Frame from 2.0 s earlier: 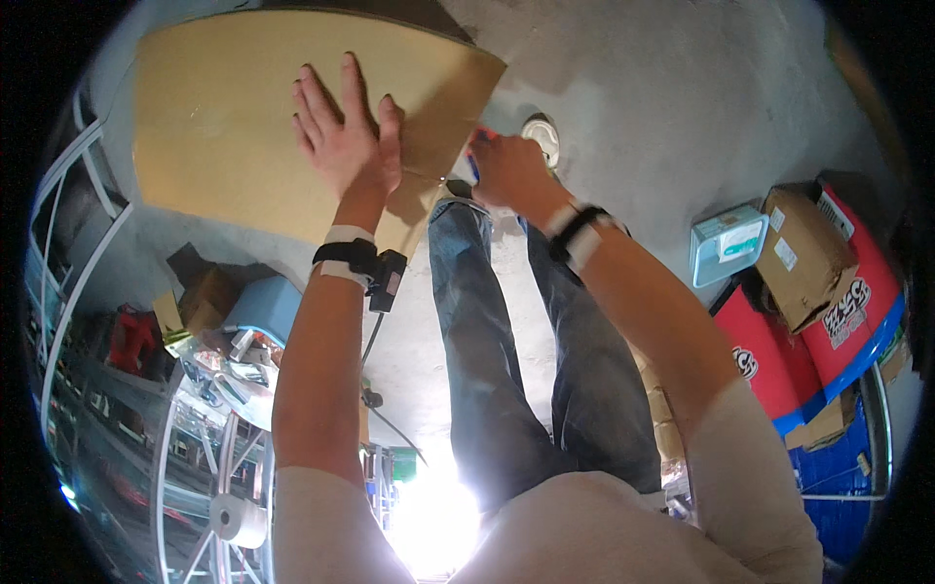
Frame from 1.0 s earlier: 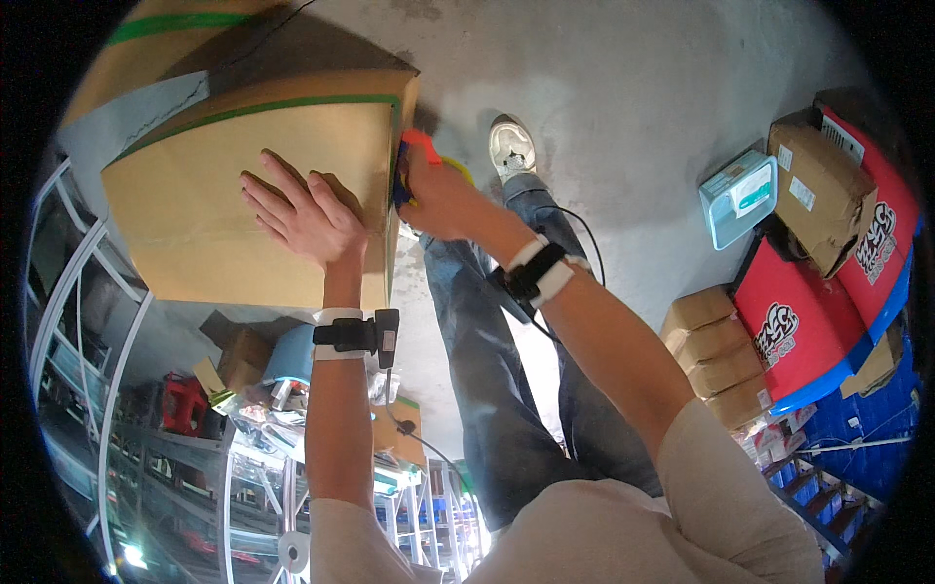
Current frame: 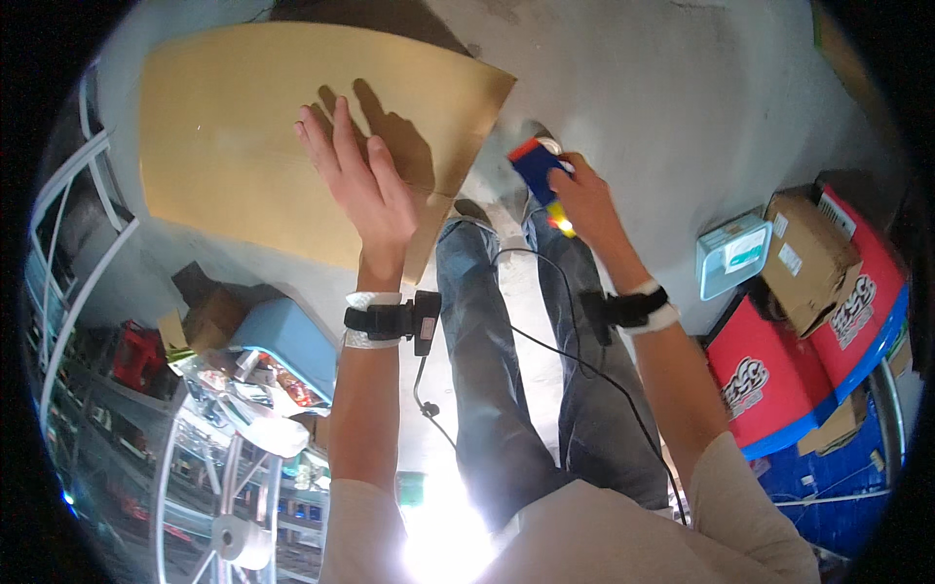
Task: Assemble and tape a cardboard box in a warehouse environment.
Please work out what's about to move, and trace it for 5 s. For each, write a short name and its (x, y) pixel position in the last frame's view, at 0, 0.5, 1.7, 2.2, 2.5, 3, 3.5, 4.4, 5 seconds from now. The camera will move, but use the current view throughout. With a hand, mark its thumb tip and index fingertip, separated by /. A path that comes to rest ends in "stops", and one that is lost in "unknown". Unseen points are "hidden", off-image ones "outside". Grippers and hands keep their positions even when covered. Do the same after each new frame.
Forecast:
large brown cardboard box with green stripe: (307, 142) (333, 123) (298, 114) (298, 114) (298, 114) (298, 114) (298, 114) (300, 124) (304, 125)
blue and orange tape dispenser: (541, 175) (573, 275) (170, 314) (169, 197) (176, 192) (180, 193) (235, 167) (289, 182) (272, 172)
left hand: (378, 130)/(341, 90) (412, 219)/(411, 186) (138, 189)/(141, 179) (202, 108)/(199, 101) (233, 102)/(236, 98) (231, 113)/(228, 106) (201, 115)/(222, 110) (188, 96)/(188, 100) (228, 97)/(211, 68)
right hand: (540, 161)/(551, 146) (599, 279)/(610, 223) (183, 356)/(159, 264) (158, 217)/(173, 159) (164, 213)/(180, 157) (169, 211)/(185, 156) (232, 182)/(244, 134) (278, 185)/(310, 147) (261, 180)/(297, 144)

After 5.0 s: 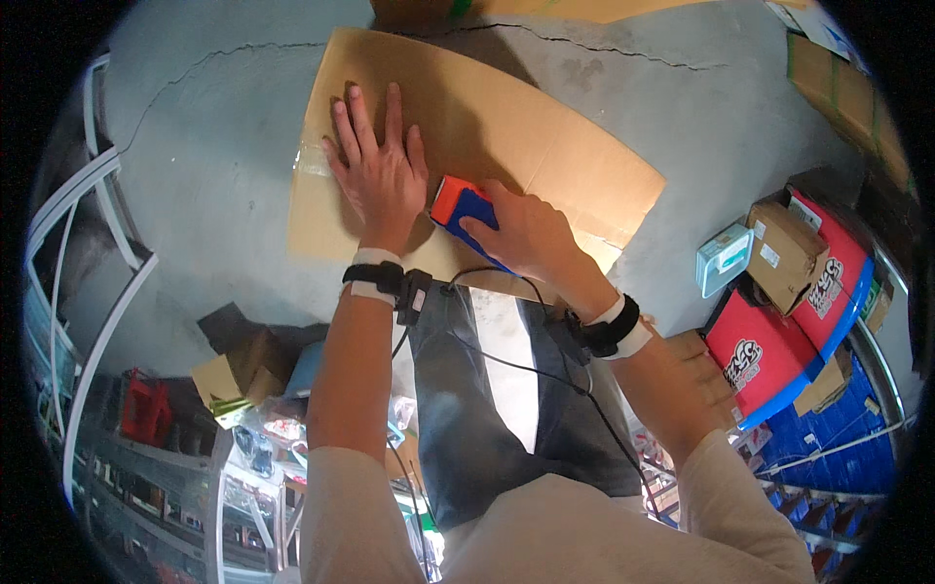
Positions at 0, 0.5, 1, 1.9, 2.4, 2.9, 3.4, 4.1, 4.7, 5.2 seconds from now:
blue and orange tape dispenser: (467, 216) (465, 212) (552, 248) (591, 265) (596, 271) (611, 279) (661, 303) (577, 233) (572, 231) (583, 274)
left hand: (412, 127)/(394, 87) (388, 116)/(371, 73) (390, 117)/(368, 75) (523, 157)/(527, 117) (591, 197)/(601, 159) (589, 196)/(601, 159) (581, 196)/(594, 158) (581, 199)/(592, 159) (583, 203)/(588, 161) (581, 204)/(584, 160)
right hand: (466, 222)/(488, 194) (469, 229)/(489, 211) (557, 258)/(565, 234) (593, 274)/(603, 251) (602, 279)/(611, 257) (618, 286)/(621, 261) (663, 303)/(665, 280) (572, 234)/(582, 222) (561, 223)/(571, 214) (569, 309)/(576, 261)

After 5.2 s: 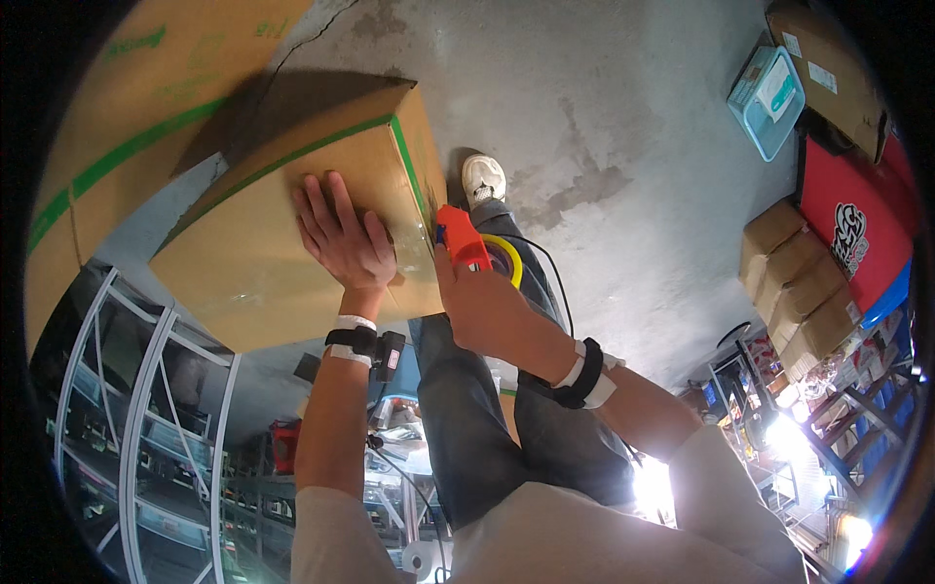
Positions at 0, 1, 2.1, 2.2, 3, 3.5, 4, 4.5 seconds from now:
large brown cardboard box with green stripe: (314, 226) (321, 226) (301, 216) (301, 215) (293, 222) (290, 226) (270, 212) (269, 214)
blue and orange tape dispenser: (470, 248) (528, 133) (495, 257) (474, 268) (371, 188) (376, 191) (377, 204) (376, 219)
left hand: (371, 205)/(333, 167) (317, 288)/(287, 280) (364, 281)/(314, 262) (367, 278)/(317, 257) (362, 268)/(313, 245) (294, 229)/(250, 210) (233, 176)/(192, 167) (193, 152)/(164, 146)
right hand: (467, 298)/(450, 240) (537, 161)/(516, 95) (514, 264)/(488, 240) (493, 265)/(471, 229) (370, 140)/(361, 157) (369, 142)/(361, 157) (372, 147)/(371, 167) (372, 158)/(372, 177)

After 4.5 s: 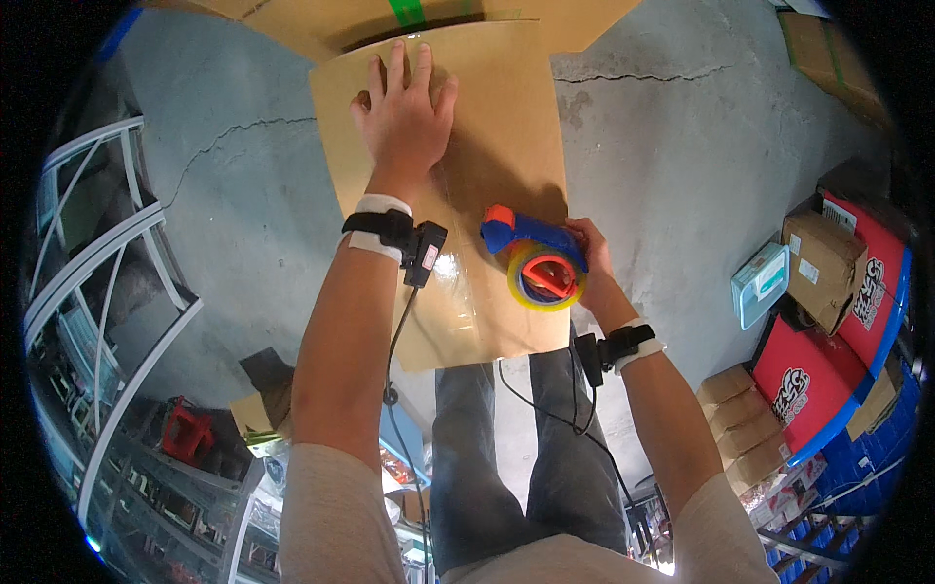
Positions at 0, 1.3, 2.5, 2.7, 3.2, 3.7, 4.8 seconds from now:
large brown cardboard box with green stripe: (453, 190) (453, 214) (454, 220) (452, 217) (453, 216) (447, 172) (447, 172)
blue and orange tape dispenser: (538, 258) (538, 241) (527, 237) (528, 236) (515, 245) (555, 322) (332, 309)
left hand: (449, 77)/(427, 42) (438, 211)/(454, 168) (474, 373)/(481, 332) (482, 379)/(485, 339) (472, 413)/(467, 399) (446, 306)/(476, 284) (309, 290)/(333, 248)
right hand: (570, 212)/(556, 225) (573, 199)/(558, 206) (566, 192)/(551, 203) (566, 192)/(548, 199) (554, 197)/(541, 209) (581, 278)/(572, 285) (339, 320)/(340, 268)

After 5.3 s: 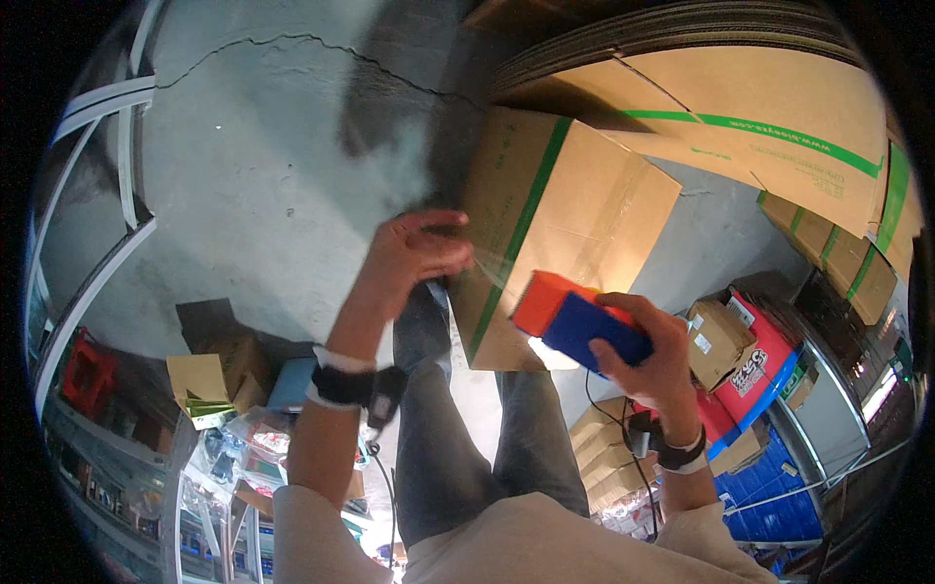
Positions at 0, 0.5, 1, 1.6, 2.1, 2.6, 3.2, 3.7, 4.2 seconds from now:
large brown cardboard box with green stripe: (558, 226) (558, 226) (558, 226) (558, 226) (558, 226) (558, 226) (569, 246) (582, 252) (582, 248)
blue and orange tape dispenser: (580, 324) (697, 314) (696, 322) (695, 321) (693, 318) (698, 316) (662, 262) (626, 237) (639, 250)
left hand: (468, 263)/(474, 230) (429, 148)/(425, 135) (506, 177)/(488, 145) (516, 181)/(491, 148) (511, 178)/(513, 183) (493, 159)/(496, 165) (533, 190)/(518, 170) (554, 180)/(534, 145) (578, 164)/(563, 122)
right hand: (585, 345)/(593, 299) (707, 333)/(718, 299) (710, 332)/(721, 300) (709, 332)/(719, 300) (709, 327)/(718, 297) (707, 326)/(719, 297) (674, 267)/(685, 269) (635, 241)/(645, 232) (644, 258)/(652, 253)

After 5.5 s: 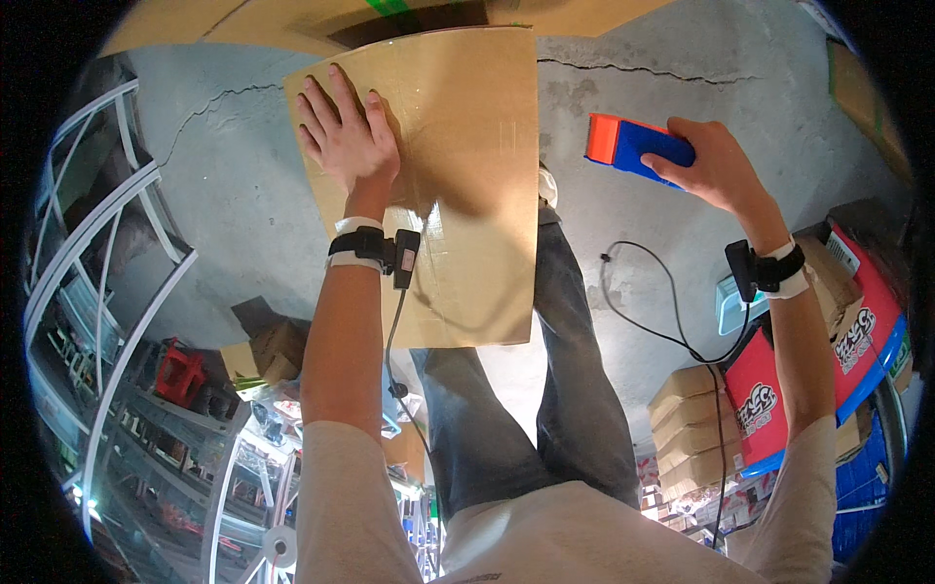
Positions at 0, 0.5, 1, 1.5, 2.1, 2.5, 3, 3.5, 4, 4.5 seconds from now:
large brown cardboard box with green stripe: (431, 182) (436, 177) (435, 175) (444, 170) (448, 165) (434, 169) (439, 162) (462, 157) (451, 164) (429, 171)
blue and orange tape dispenser: (640, 149) (633, 146) (626, 149) (629, 159) (628, 141) (563, 126) (553, 125) (585, 151) (558, 151) (548, 142)
left hand: (375, 91)/(332, 62) (398, 88)/(358, 59) (451, 73)/(415, 34) (508, 81)/(481, 33) (507, 82)/(478, 35) (511, 81)/(483, 33) (517, 83)/(491, 34) (510, 83)/(480, 36) (507, 82)/(478, 36) (527, 81)/(488, 30)
right hand: (646, 154)/(672, 147) (639, 150)/(665, 147) (634, 155)/(657, 148) (642, 170)/(655, 156) (637, 153)/(656, 136) (571, 140)/(594, 128) (554, 142)/(561, 132) (565, 151)/(568, 146) (550, 194)/(559, 180) (539, 176)/(542, 159)

